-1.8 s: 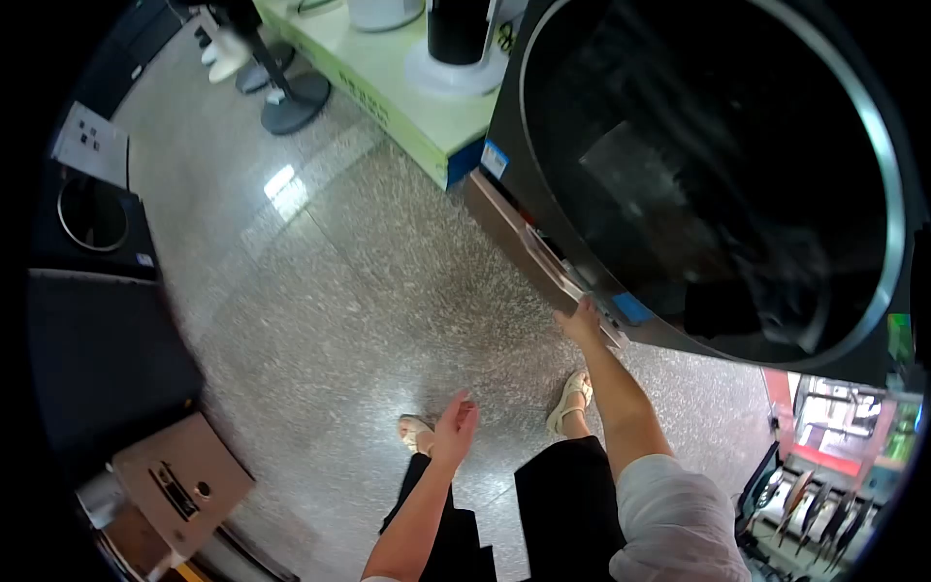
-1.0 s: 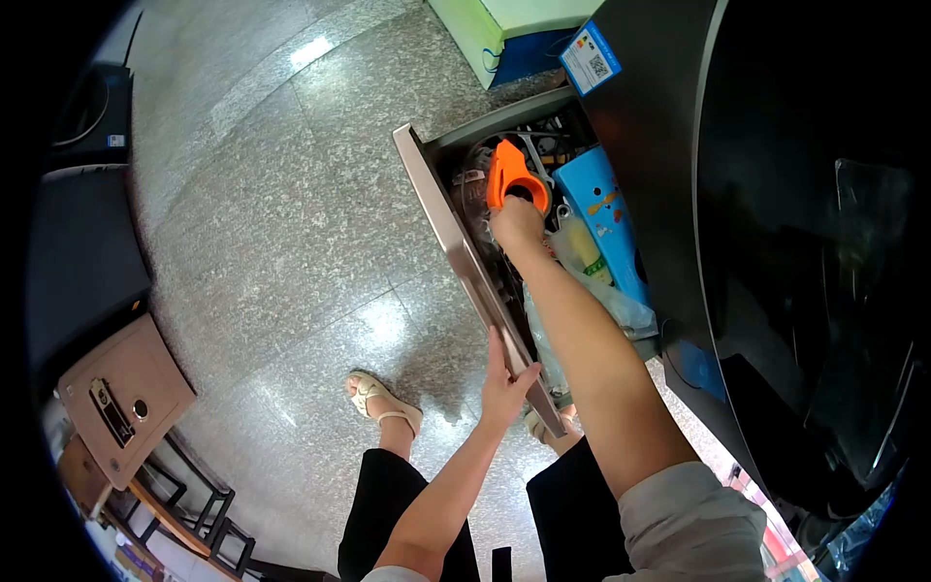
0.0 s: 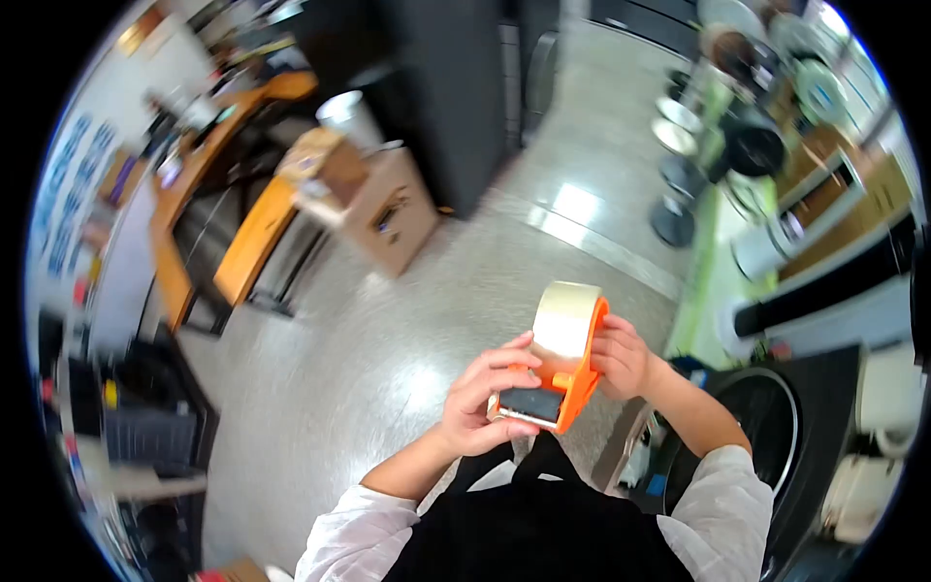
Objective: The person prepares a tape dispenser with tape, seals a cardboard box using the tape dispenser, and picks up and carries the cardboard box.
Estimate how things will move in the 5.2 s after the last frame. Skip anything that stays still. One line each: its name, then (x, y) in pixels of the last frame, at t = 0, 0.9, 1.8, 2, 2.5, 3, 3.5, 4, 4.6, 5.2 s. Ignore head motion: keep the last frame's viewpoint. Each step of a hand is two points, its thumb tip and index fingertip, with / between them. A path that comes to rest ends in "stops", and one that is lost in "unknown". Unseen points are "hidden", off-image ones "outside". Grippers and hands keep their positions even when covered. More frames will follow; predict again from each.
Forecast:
orange tape dispenser with clear tape: (556, 361) (128, 431) (100, 345) (103, 326) (94, 304) (99, 281) (92, 273) (85, 287) (77, 326) (76, 366)
left hand: (530, 430)/(531, 382) (138, 459)/(123, 441) (97, 348)/(96, 353) (98, 332)/(101, 331) (90, 315)/(94, 311) (99, 282)/(100, 278) (88, 274)/(91, 273) (85, 285)/(84, 289) (81, 322)/(78, 324) (76, 365)/(75, 369)
right hand: (589, 367)/(576, 358) (129, 418)/(127, 421) (104, 335)/(101, 340) (105, 316)/(102, 321) (94, 295)/(92, 299) (97, 285)/(98, 284) (95, 270)/(93, 272) (89, 284)/(87, 286) (75, 321)/(76, 325) (75, 361)/(76, 366)

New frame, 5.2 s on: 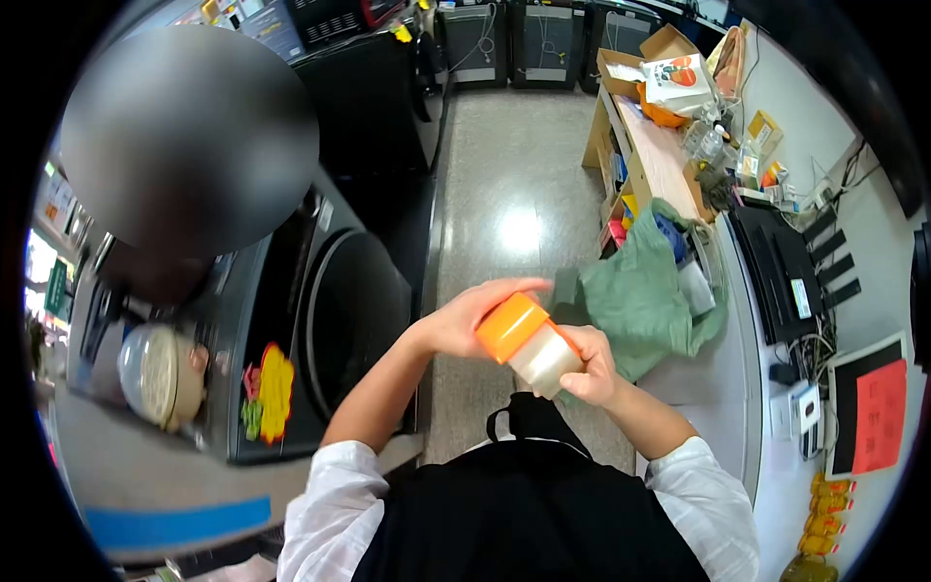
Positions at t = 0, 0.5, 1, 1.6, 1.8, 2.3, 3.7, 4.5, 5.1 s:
orange tape dispenser with clear tape: (528, 342) (524, 85) (523, 18) outside outside outside (703, 23) (726, 41) (723, 48)
left hand: (519, 355)/(542, 287) (524, 96)/(520, 80) (520, 18)/(521, 18) outside outside outside (701, 20)/(706, 26) (724, 39)/(727, 42) (722, 45)/(724, 49)
right hand: (569, 377)/(533, 334) (538, 77)/(527, 81) (536, 15)/(526, 17) outside outside outside (705, 22)/(704, 23) (734, 43)/(728, 44) (748, 103)/(745, 107)

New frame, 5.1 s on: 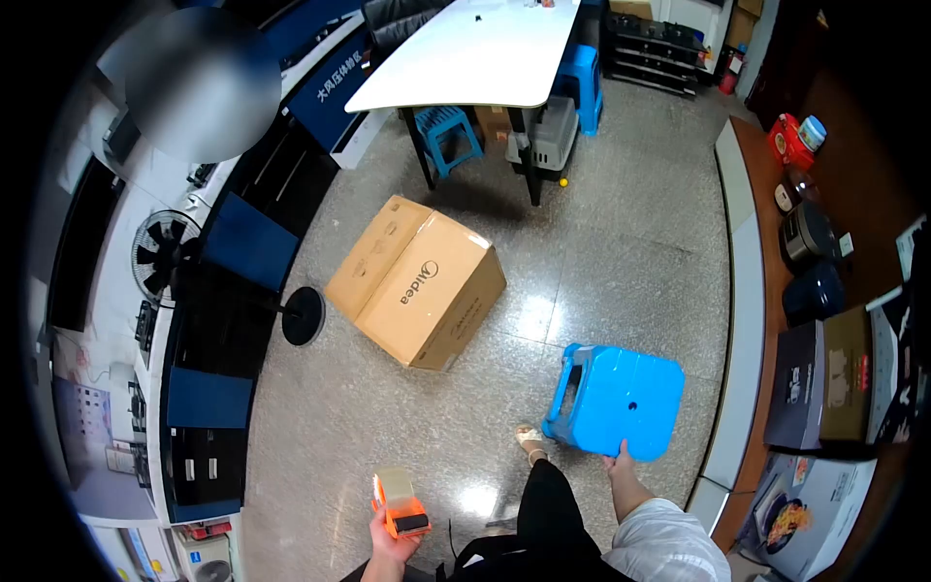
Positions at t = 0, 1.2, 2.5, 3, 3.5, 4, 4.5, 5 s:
orange tape dispenser with clear tape: (399, 503) (339, 359) (219, 519) (217, 506) (214, 544) (211, 548) (212, 553) (219, 557)
blue plastic stool: (617, 402) (553, 223) stops
left hand: (382, 502)/(402, 494) (313, 351)/(352, 338) (209, 517)/(224, 489) (197, 522)/(205, 494) (190, 546)/(181, 534) (187, 546)/(183, 540) (192, 547)/(186, 547) (200, 557)/(194, 552)
right hand: (628, 439)/(621, 440) (337, 370)/(322, 343) (176, 495)/(192, 503) (229, 536)/(212, 492) (249, 551)/(223, 533) (243, 555)/(219, 540) (242, 557)/(216, 547) (249, 561)/(227, 551)

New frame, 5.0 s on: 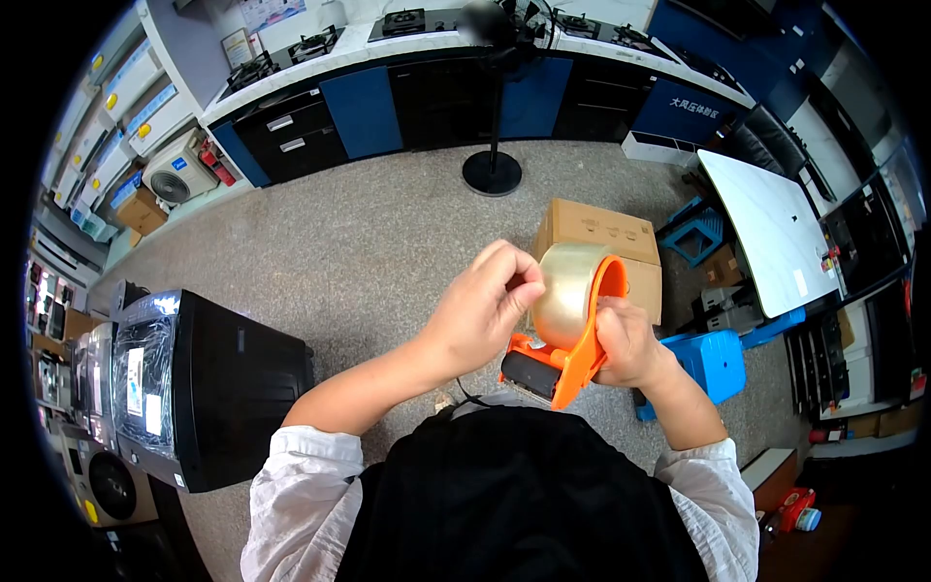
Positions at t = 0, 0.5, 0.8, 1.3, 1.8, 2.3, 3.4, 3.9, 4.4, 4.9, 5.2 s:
orange tape dispenser with clear tape: (569, 323) (560, 328) (557, 336) (516, 352) (407, 321) (377, 235) (376, 70) (365, 43) stops
left hand: (537, 292)/(533, 279) (534, 307)/(538, 283) (533, 319)/(533, 261) (485, 327)/(496, 299) (382, 300)/(396, 271) (357, 227)/(369, 204) (362, 76)/(365, 68) (355, 50)/(356, 44) stops
right hand: (563, 348)/(586, 330) (555, 352)/(581, 336) (549, 368)/(574, 336) (523, 392)/(494, 332) (435, 287)/(416, 294) (386, 204)/(380, 215) (380, 54)/(372, 65) (367, 31)/(362, 39) (373, 28)/(364, 36) (369, 33)/(360, 42) (366, 33)/(358, 41)

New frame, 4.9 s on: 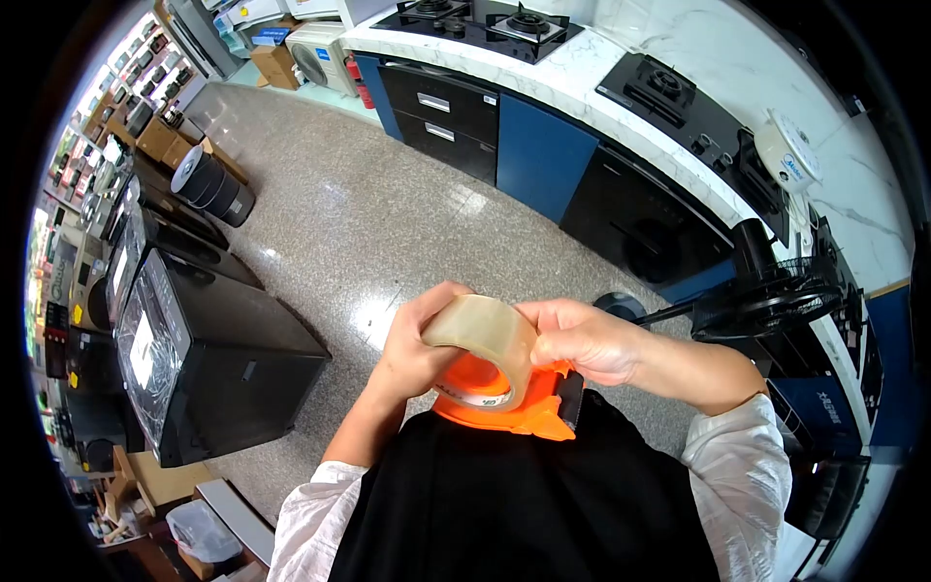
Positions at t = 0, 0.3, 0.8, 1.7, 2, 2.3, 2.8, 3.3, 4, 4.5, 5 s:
orange tape dispenser with clear tape: (498, 370) (494, 370) (484, 364) (481, 367) (475, 381) (476, 377) (477, 384) (476, 397) (470, 401) (498, 386) (507, 350)
left hand: (469, 341)/(476, 307) (465, 341)/(474, 308) (454, 334)/(464, 305) (444, 337)/(459, 306) (438, 347)/(463, 316) (446, 344)/(469, 315) (454, 352)/(476, 323) (458, 361)/(480, 333) (453, 364)/(483, 339) (481, 358)/(486, 325) (519, 418)/(505, 335)
right hand: (522, 350)/(490, 341) (514, 344)/(484, 339) (502, 332)/(474, 329) (502, 335)/(470, 332) (523, 335)/(502, 296) (524, 353)/(501, 328) (510, 356)/(513, 341) (497, 379)/(480, 335) (498, 364)/(507, 353) (517, 343)/(527, 332) (543, 294)/(551, 294)

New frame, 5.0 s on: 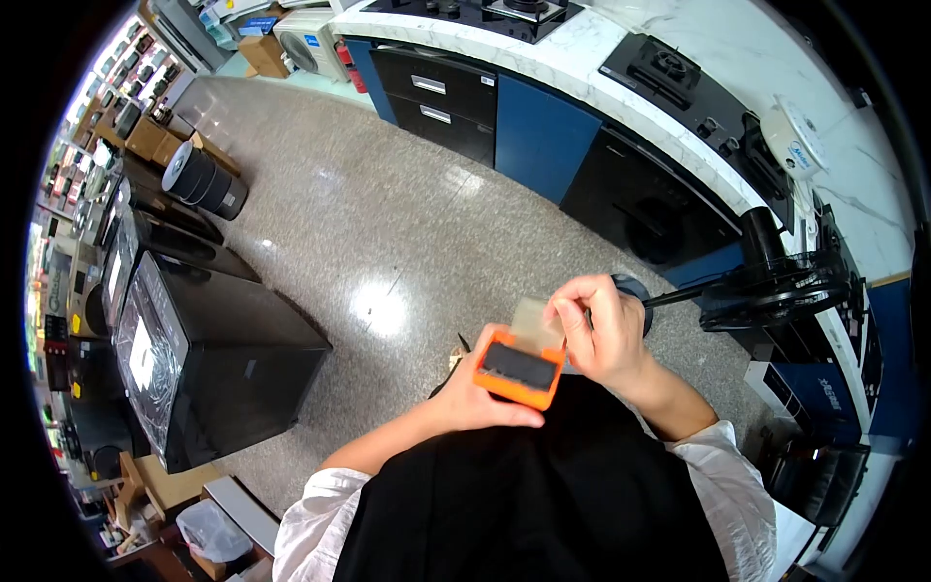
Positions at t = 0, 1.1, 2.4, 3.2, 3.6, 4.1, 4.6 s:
orange tape dispenser with clear tape: (522, 358) (499, 315) (589, 186) (718, 183) (746, 132) (794, 122) (790, 175)
left hand: (535, 426)/(518, 338) (490, 361)/(475, 303) (580, 237)/(567, 182) (701, 201)/(723, 179) (743, 143)/(754, 133) (779, 112)/(808, 133) (741, 161)/(799, 197)
right hand: (562, 299)/(570, 299) (639, 201)/(636, 205) (838, 150)/(831, 145) (841, 173)/(839, 177) (705, 169)/(703, 165) (648, 236)/(673, 234) (737, 225)/(802, 214)

